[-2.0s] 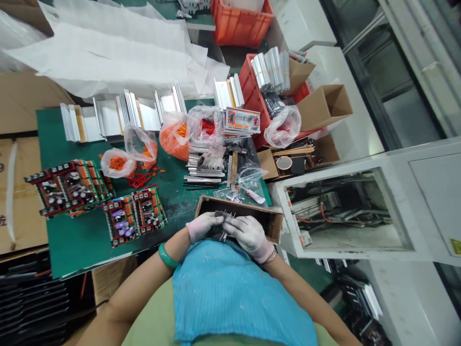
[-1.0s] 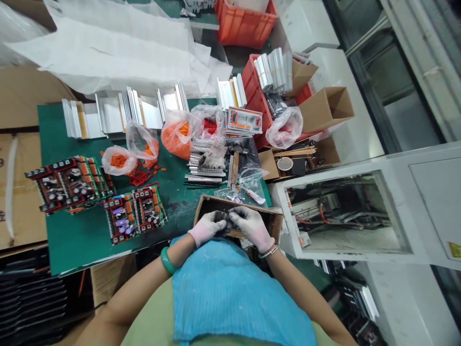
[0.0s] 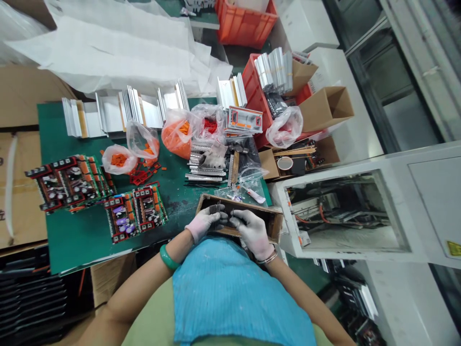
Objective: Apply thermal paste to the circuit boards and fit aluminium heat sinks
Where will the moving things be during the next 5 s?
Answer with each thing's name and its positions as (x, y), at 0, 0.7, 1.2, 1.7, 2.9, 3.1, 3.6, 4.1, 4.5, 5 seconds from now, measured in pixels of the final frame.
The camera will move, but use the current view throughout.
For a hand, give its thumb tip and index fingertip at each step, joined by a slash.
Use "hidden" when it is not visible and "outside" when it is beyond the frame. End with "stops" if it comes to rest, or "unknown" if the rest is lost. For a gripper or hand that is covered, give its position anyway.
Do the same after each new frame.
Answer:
bunch of black transistors: (218, 210) (207, 230) (197, 215) (190, 212) (216, 207) (218, 205) (210, 201) (208, 201) (217, 217) (226, 215)
left hand: (225, 215)/(223, 208) (215, 240)/(215, 233) (203, 217)/(203, 213) (197, 214)/(195, 209) (224, 206)/(221, 204) (228, 205)/(225, 204) (218, 195)/(214, 197) (216, 195)/(214, 198) (227, 210)/(223, 211) (234, 219)/(230, 218)
right hand: (234, 219)/(229, 216) (191, 178)/(195, 182) (202, 201)/(208, 204) (215, 221)/(221, 216) (229, 216)/(227, 220) (227, 217)/(225, 220) (234, 215)/(230, 213) (233, 214)/(230, 211) (239, 219)/(231, 219) (239, 219)/(234, 217)

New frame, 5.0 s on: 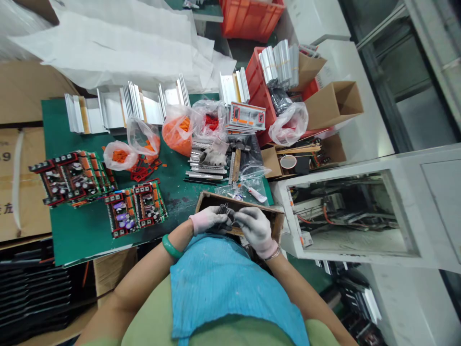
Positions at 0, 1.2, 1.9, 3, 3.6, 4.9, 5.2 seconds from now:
bunch of black transistors: (225, 213) (192, 207) (208, 206) (209, 202) (215, 211) (188, 206) (201, 207)
left hand: (233, 218)/(230, 216) (189, 194)/(194, 198) (216, 206)/(213, 204) (216, 196)/(214, 200) (223, 214)/(226, 211) (197, 209)/(194, 204) (210, 209)/(207, 205)
right hand: (238, 218)/(233, 215) (213, 217)/(214, 215) (230, 211)/(227, 213) (225, 224)/(220, 218) (227, 215)/(225, 213) (214, 217)/(215, 217) (230, 209)/(228, 212)

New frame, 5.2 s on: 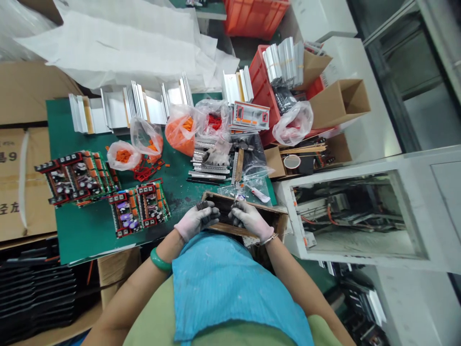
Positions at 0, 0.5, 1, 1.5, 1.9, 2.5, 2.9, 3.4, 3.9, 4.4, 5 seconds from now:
bunch of black transistors: (205, 208) (217, 206) (215, 208) (217, 208) (217, 209) (217, 211) (217, 213) (217, 210) (212, 209) (203, 207) (211, 208)
left hand: (213, 209)/(210, 205) (225, 208)/(223, 206) (224, 211)/(223, 210) (225, 213)/(225, 209) (225, 212)/(224, 213) (226, 217)/(223, 214) (227, 220)/(226, 215) (225, 214)/(226, 213) (220, 215)/(221, 211) (213, 209)/(210, 205) (222, 210)/(219, 208)
right hand: (233, 210)/(231, 213) (231, 217)/(231, 220) (235, 215)/(231, 214) (226, 219)/(227, 225) (234, 220)/(227, 217) (232, 216)/(233, 214) (237, 218)/(232, 216) (226, 233)/(219, 233) (237, 212)/(231, 208) (229, 221)/(229, 220) (231, 216)/(232, 215)

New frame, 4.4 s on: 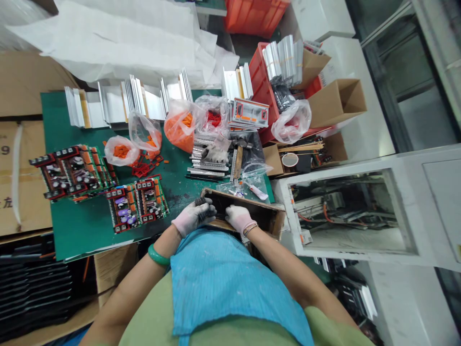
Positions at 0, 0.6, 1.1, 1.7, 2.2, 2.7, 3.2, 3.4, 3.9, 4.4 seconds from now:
bunch of black transistors: (202, 204) (210, 204) (218, 212) (218, 205) (216, 206) (207, 212) (213, 209) (222, 207) (254, 225) (329, 261)
left hand: (211, 205)/(208, 202) (221, 206)/(218, 205) (227, 217)/(224, 218) (227, 209)/(228, 209) (222, 211)/(224, 207) (213, 218)/(218, 214) (214, 194)/(224, 203) (220, 194)/(231, 202) (245, 249)/(257, 200) (312, 280)/(331, 245)
right hand: (227, 218)/(228, 217) (229, 212)/(230, 212) (234, 218)/(224, 214) (233, 218)/(226, 217) (223, 217)/(223, 217) (224, 202)/(218, 191) (221, 213)/(223, 214) (211, 218)/(213, 216) (247, 223)/(242, 221) (341, 269)/(321, 257)

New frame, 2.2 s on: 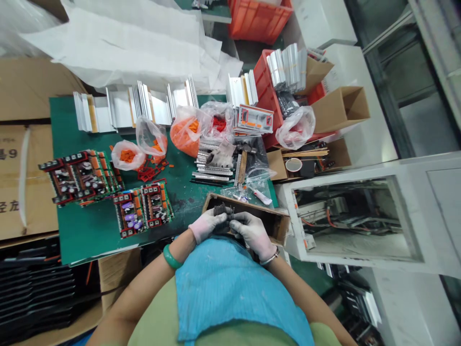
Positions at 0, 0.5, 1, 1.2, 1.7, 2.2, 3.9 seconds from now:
bunch of black transistors: (222, 211) (214, 217) (220, 214) (228, 212) (261, 230) (336, 268) hidden
left hand: (229, 217)/(230, 212) (220, 224)/(224, 219) (221, 199)/(230, 208) (226, 199)/(237, 207) (252, 255)/(263, 205) (318, 286)/(337, 251) unknown
right hand: (230, 223)/(229, 222) (231, 208)/(225, 196) (228, 218)/(229, 219) (217, 223)/(219, 222) (254, 229)/(249, 227) (349, 277)/(328, 264) outside

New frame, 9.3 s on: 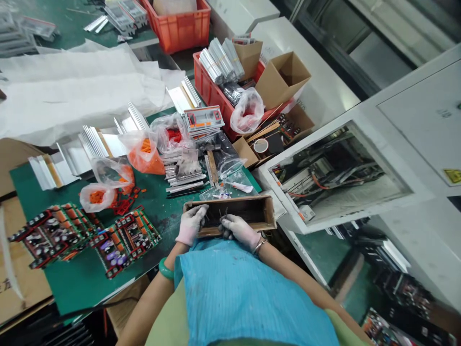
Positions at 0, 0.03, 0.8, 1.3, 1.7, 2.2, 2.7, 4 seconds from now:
left hand: (207, 207)/(209, 208) (205, 206)/(208, 208) (214, 210)/(214, 212) (222, 215)/(223, 216) (222, 217)/(222, 216) (222, 215)/(221, 212) (221, 218)/(222, 213) (219, 219)/(221, 213)
right hand: (222, 221)/(220, 225) (223, 221)/(220, 224) (225, 224)/(223, 225) (224, 221)/(223, 221) (226, 220)/(224, 220) (221, 219)/(218, 217) (227, 221)/(222, 219) (234, 221)/(226, 216)

